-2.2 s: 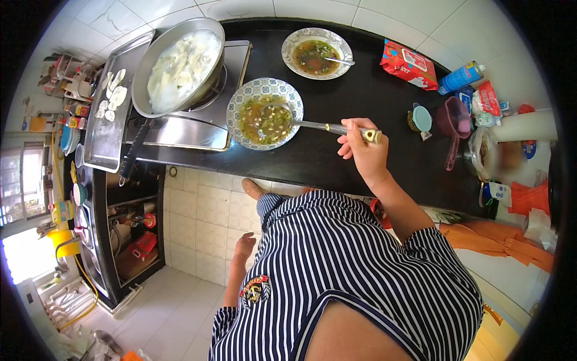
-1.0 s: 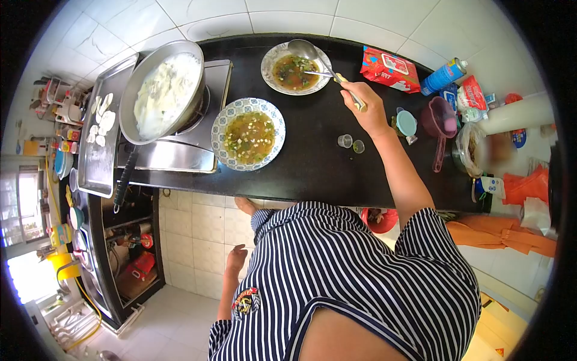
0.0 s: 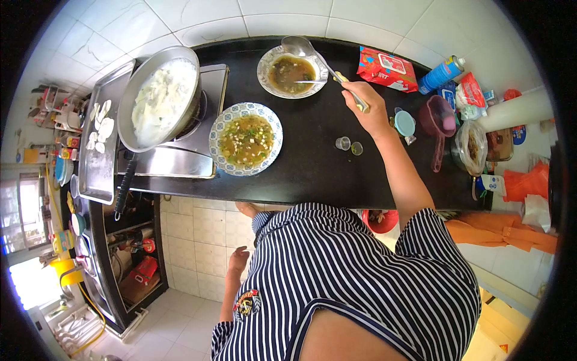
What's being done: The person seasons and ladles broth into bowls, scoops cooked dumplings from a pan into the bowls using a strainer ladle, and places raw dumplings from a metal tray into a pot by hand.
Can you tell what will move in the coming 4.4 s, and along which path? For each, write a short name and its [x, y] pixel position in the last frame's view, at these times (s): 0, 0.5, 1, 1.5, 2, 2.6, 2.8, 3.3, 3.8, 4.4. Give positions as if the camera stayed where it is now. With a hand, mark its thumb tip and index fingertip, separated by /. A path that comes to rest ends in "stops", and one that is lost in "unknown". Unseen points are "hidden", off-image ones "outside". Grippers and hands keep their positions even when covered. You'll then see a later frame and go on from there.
large steel ladle with gold-trimmed handle: [328, 68] [327, 73] [336, 64] [337, 77] [340, 66] [334, 78] [337, 75] [327, 73] [319, 87] [289, 140]
right hand: [347, 93]/[346, 84] [364, 75]/[357, 78] [360, 84]/[358, 77] [363, 79]/[359, 81] [370, 81]/[364, 77] [358, 85]/[355, 84] [367, 81]/[362, 81] [345, 105]/[347, 96] [361, 107]/[358, 99] [321, 149]/[318, 144]

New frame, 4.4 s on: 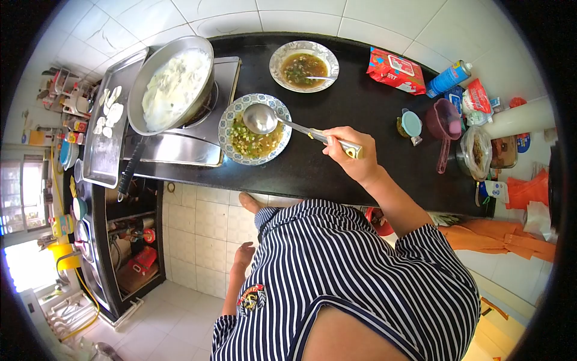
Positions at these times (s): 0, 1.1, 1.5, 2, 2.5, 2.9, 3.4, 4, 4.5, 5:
large steel ladle with gold-trimmed handle: [299, 128] [365, 77] [386, 141] [356, 112] [297, 134] [303, 128] [258, 132] [243, 150] [240, 149] [237, 151]
steel tablespoon: [316, 78] [316, 78] [316, 78] [316, 78] [316, 78] [316, 78] [316, 78] [329, 72] [331, 70] [325, 79]
left hand: [252, 246]/[251, 242] [253, 247]/[252, 243] [252, 244]/[251, 238] [254, 245]/[252, 240] [253, 244]/[254, 240] [308, 152]/[323, 151] [286, 164]/[291, 169] [246, 193]/[254, 193] stops
right hand: [331, 139]/[327, 133] [496, 36]/[464, 35] unknown

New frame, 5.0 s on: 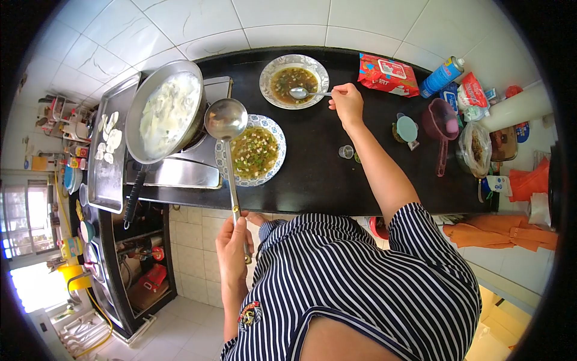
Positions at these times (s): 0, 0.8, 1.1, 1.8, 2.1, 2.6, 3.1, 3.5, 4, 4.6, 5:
large steel ladle with gold-trimmed handle: [232, 179] [236, 177] [238, 177] [231, 168] [230, 163] [224, 158] [221, 157] [224, 164] [222, 177] [220, 187] [217, 190]
steel tablespoon: [315, 94] [321, 93] [324, 90] [347, 147] [371, 252] [313, 226] [307, 209] [318, 92] [301, 110] [269, 167] [267, 167]
right hand: [334, 89]/[335, 90] [340, 89]/[340, 89] [346, 87]/[347, 88] [413, 104]/[410, 102] [487, 151]/[486, 138] [504, 141]/[480, 85] [485, 105]/[457, 47] [369, 76]/[369, 77] [335, 107]/[337, 109] [289, 159]/[293, 161] [287, 157]/[291, 159]

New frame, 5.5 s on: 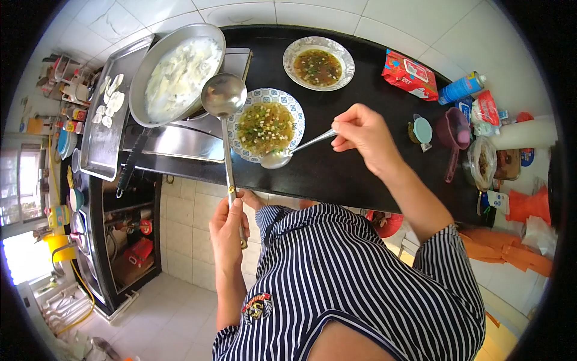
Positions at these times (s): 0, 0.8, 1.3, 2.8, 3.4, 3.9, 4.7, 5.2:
large steel ladle with gold-trimmed handle: [227, 161] [238, 146] [231, 145] [235, 147] [248, 145] [253, 149] [315, 138] [337, 145]
steel tablespoon: [300, 148] [397, 221] [371, 196] [308, 128] [386, 95] [373, 111] stops
left hand: [237, 199]/[244, 195] [242, 186]/[250, 183] [236, 183]/[244, 180] [239, 190]/[247, 188] [252, 188]/[257, 186] [257, 192]/[263, 191] [324, 172]/[332, 177] [347, 171]/[359, 175]
right hand: [337, 123]/[339, 122] [500, 126]/[500, 125] [526, 111]/[519, 105] [330, 154]/[330, 152] [403, 116]/[402, 116] [391, 125]/[390, 125] [346, 213]/[348, 190] [371, 200]/[372, 187]

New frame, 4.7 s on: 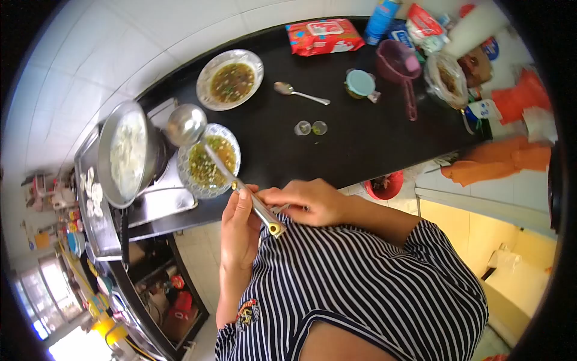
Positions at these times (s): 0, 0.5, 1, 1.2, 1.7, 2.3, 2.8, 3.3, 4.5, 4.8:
large steel ladle with gold-trimmed handle: [221, 166] [238, 164] [214, 131] [165, 149] [107, 308] [89, 297] [74, 280] [70, 274] [70, 268] [69, 268]
left hand: [241, 191]/[256, 190] [260, 181]/[283, 174] [221, 229]/[227, 217] [192, 248]/[193, 236] [120, 320]/[120, 304] [94, 297]/[95, 292] [79, 282]/[80, 277] [74, 280]/[76, 276] [73, 273]/[75, 270] [73, 273]/[75, 270]
right hand: [285, 216]/[269, 198] [294, 198]/[283, 188] [295, 127]/[279, 118] [242, 172]/[230, 151] [121, 313]/[116, 309] [104, 297]/[93, 289] [62, 247]/[65, 248] [28, 194]/[31, 192] [30, 188]/[31, 187] [28, 186]/[30, 184]

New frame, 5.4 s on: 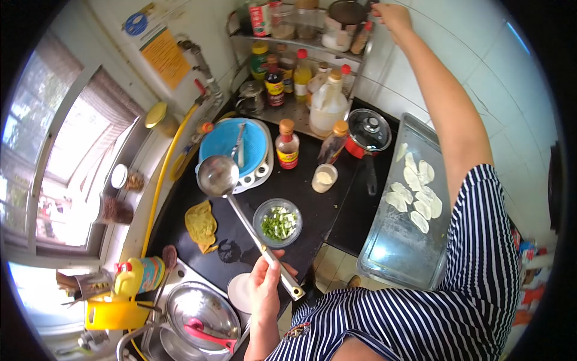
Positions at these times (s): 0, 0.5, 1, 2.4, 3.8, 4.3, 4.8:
large steel ladle with gold-trimmed handle: [246, 225] [249, 229] [334, 241] [501, 265] [500, 268] [463, 270] [380, 262]
small gold seasoning spoon: [363, 13] [387, 15] [493, 152] [516, 272] [517, 270] [524, 248] [482, 134]
left hand: [272, 260]/[280, 253] [276, 265]/[282, 256] [343, 278]/[347, 271] [497, 285]/[489, 288] [496, 287]/[488, 294] [464, 289]/[454, 285] [388, 302]/[385, 291]
right hand: [376, 4]/[375, 11] [411, 16]/[411, 20] [511, 161]/[505, 158] [520, 282]/[518, 280] [521, 278]/[520, 277] [533, 256]/[531, 253] [504, 139]/[497, 138]

